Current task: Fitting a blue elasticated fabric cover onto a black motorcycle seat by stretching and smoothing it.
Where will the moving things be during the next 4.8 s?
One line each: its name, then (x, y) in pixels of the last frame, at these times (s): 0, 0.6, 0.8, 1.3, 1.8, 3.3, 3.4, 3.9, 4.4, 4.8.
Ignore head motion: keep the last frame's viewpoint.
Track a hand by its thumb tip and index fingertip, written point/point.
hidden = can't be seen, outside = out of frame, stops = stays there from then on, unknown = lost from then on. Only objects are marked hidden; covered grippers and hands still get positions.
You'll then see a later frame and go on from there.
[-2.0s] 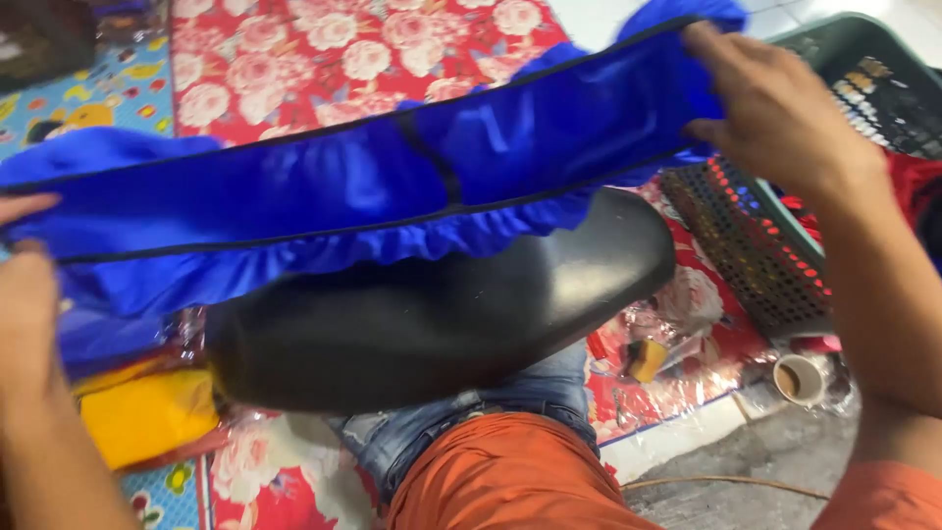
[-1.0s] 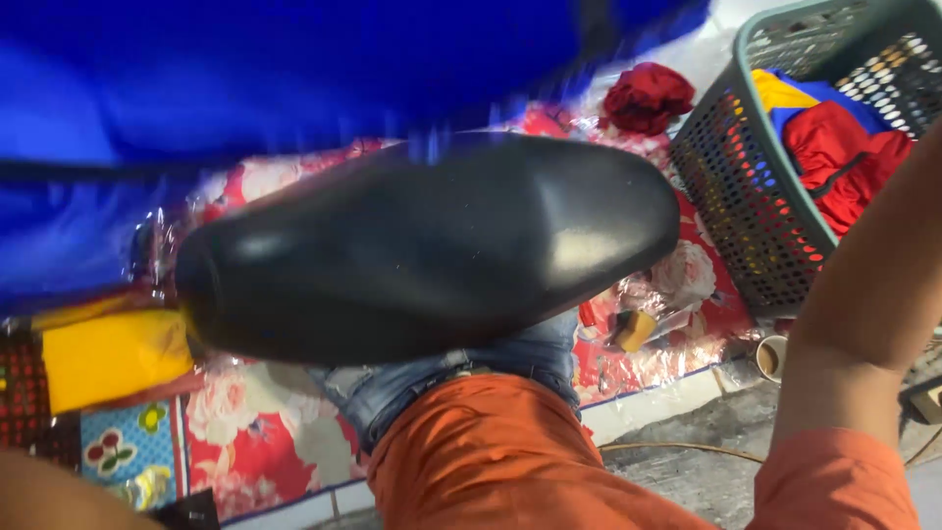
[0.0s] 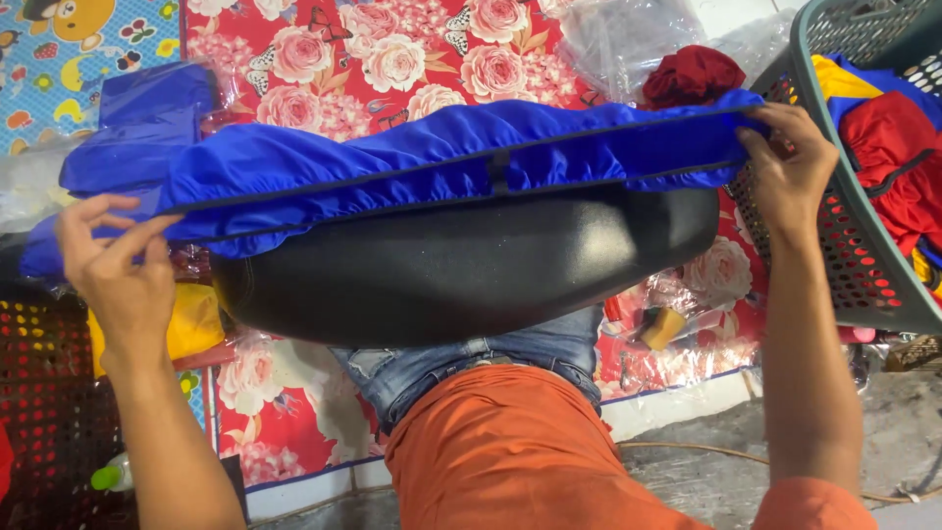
blue elasticated seat cover: (449, 165) (464, 190) (459, 190) (445, 194) (422, 199) (437, 189) (438, 188) (434, 192) stops
left hand: (151, 227)/(172, 210) (196, 300)/(202, 302) (209, 311)/(210, 310) (233, 335)/(211, 334) (368, 286)/(374, 287) (372, 286)/(370, 287) (373, 285)/(370, 286) (391, 292)/(375, 283) stops
right hand: (745, 130)/(748, 116) (715, 226)/(712, 224) (694, 249)/(709, 254) (710, 238)/(704, 248) (675, 270)/(704, 271) (394, 291)/(390, 286) (398, 292)/(393, 288) (393, 288)/(383, 285) (381, 281)/(378, 284) (379, 285)/(380, 292)

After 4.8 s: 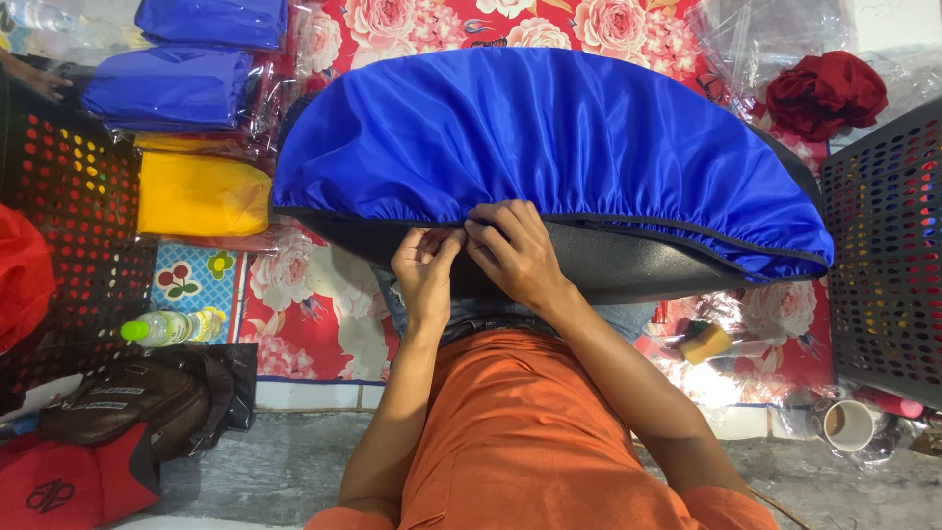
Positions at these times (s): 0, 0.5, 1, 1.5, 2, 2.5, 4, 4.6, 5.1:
blue elasticated seat cover: (548, 140) (546, 139) (555, 142) (554, 142) (570, 139) (566, 140) (544, 136) (592, 150) (600, 163)
left hand: (465, 232)/(454, 221) (449, 219)/(444, 217) (472, 217)/(460, 226) (469, 219)/(452, 217) (457, 212)/(434, 203) (453, 217)/(430, 207) (435, 229)/(437, 230) (293, 185)/(302, 182) (306, 210)/(282, 188)
right hand: (468, 224)/(468, 232) (495, 215)/(487, 220) (496, 217)/(495, 233) (494, 219)/(494, 234) (499, 215)/(498, 232) (467, 225)/(472, 214) (672, 243)/(700, 232) (815, 257)/(813, 246) (828, 277)/(844, 284)

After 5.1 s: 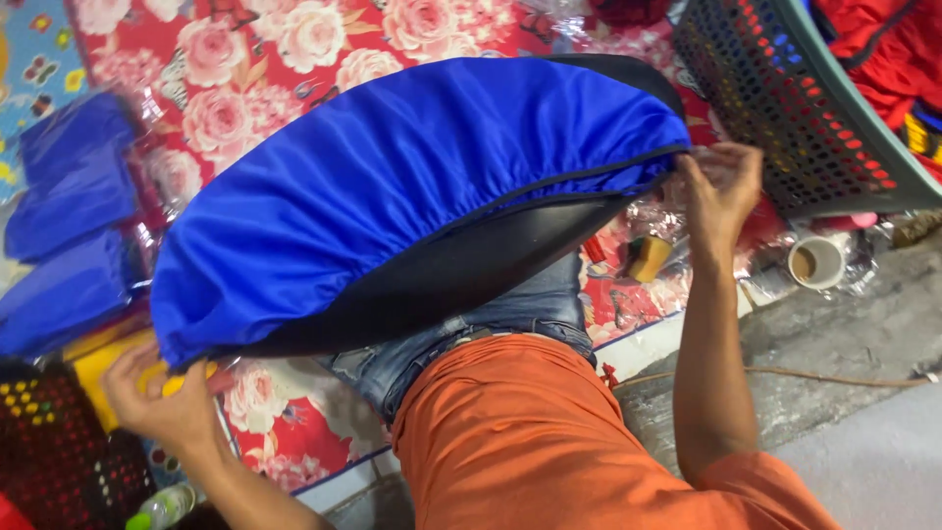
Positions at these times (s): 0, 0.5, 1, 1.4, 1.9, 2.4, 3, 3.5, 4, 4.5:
blue elasticated seat cover: (419, 169) (431, 162) (412, 162) (408, 155) (366, 163) (362, 164) (361, 170) (352, 167) (396, 150) (402, 149)
left hand: (194, 349)/(152, 347) (152, 355)/(134, 371) (213, 356)/(186, 358) (198, 350)/(177, 352) (172, 333)/(154, 341) (198, 350)/(201, 355) (203, 341)/(199, 346) (178, 358)/(164, 358) (188, 368)/(171, 365) (235, 328)/(241, 322)
right hand: (688, 152)/(705, 151) (739, 85)/(750, 67) (673, 149)/(686, 125) (471, 209)/(466, 200) (445, 214)/(435, 215) (310, 318)/(306, 319) (278, 293)/(280, 295) (276, 301)/(277, 303) (275, 300)/(284, 298) (287, 294)/(284, 297)

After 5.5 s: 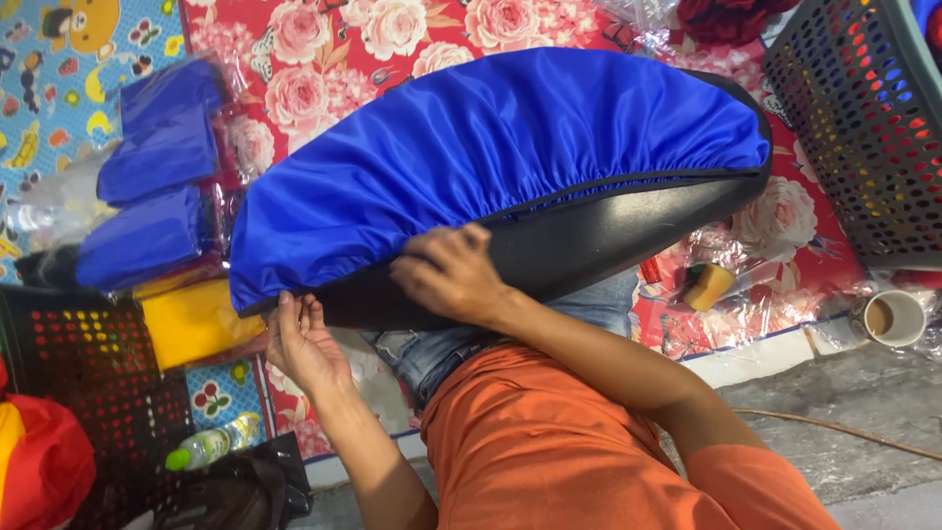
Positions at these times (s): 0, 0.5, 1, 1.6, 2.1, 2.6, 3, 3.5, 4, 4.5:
blue elasticated seat cover: (493, 147) (478, 151) (454, 155) (468, 153) (482, 152) (484, 158) (484, 160) (598, 79) (594, 127) (602, 126)
left hand: (286, 296)/(291, 306) (280, 292)/(288, 301) (266, 296)/(283, 307) (256, 304)/(261, 316) (262, 303)/(263, 316) (241, 318)/(241, 323) (178, 295)/(204, 316) (777, 61)/(793, 67) (718, 218)/(729, 214) (545, 227)/(536, 211)
right hand: (399, 268)/(399, 264) (445, 244)/(444, 243) (437, 236)/(438, 242) (508, 237)/(484, 232) (523, 215)/(524, 214) (534, 224)/(529, 218) (540, 246)/(535, 217) (653, 236)/(651, 224) (771, 161)/(765, 167) (742, 157)/(750, 163)

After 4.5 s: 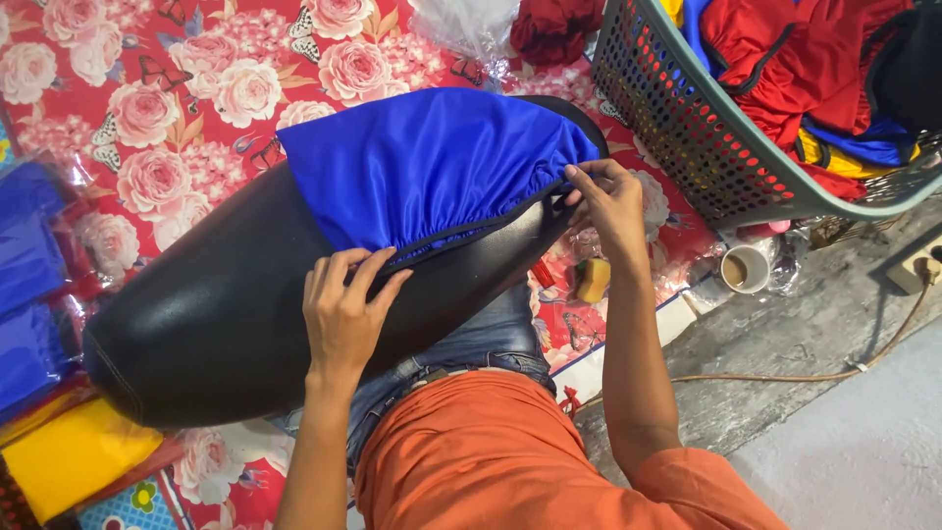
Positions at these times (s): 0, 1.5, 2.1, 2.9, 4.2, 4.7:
blue elasticated seat cover: (434, 165) (449, 154) (443, 158) (439, 157) (433, 161) (427, 157)
left hand: (402, 270)/(388, 258) (377, 251)/(373, 242) (364, 259)/(362, 241) (367, 257)/(358, 245) (382, 262)/(359, 250) (369, 261)/(355, 252)
right hand: (566, 167)/(578, 170) (604, 146)/(610, 144) (596, 144)/(604, 141) (388, 277)/(376, 256) (410, 268)/(390, 256) (475, 219)/(467, 210)

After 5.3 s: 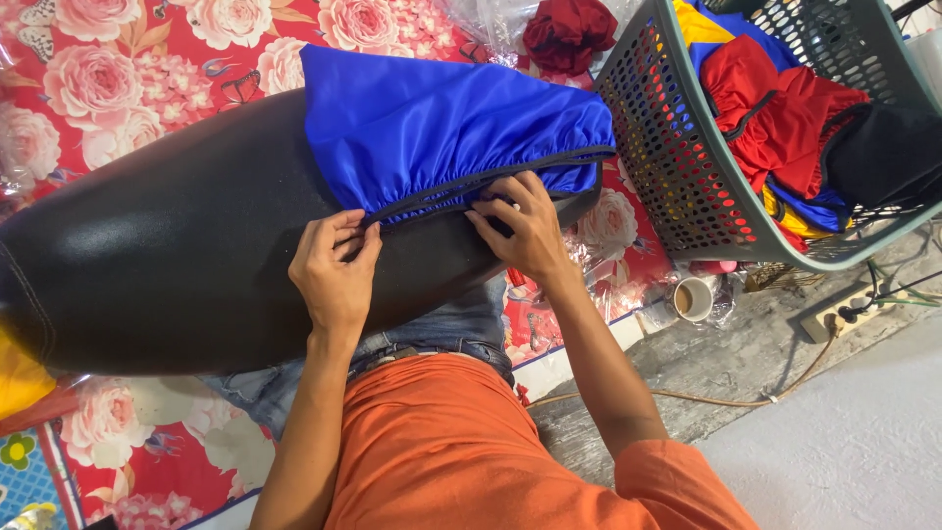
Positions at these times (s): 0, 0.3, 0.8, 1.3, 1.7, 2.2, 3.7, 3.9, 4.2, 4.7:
left hand: (372, 224)/(360, 213) (372, 223)/(358, 212) (385, 221)/(356, 211) (406, 230)/(394, 247) (486, 213)/(500, 200) (495, 208)/(507, 201) (506, 220)/(517, 199) (505, 220)/(517, 199) (507, 221)/(519, 200) (504, 223)/(515, 206)
right hand: (470, 206)/(475, 207) (460, 213)/(447, 206) (442, 240)/(434, 218) (548, 206)/(545, 191) (547, 203)/(541, 192) (548, 198)/(544, 191) (599, 193)/(607, 185) (591, 200)/(595, 187) (610, 170)/(631, 147) (617, 177)/(632, 175)

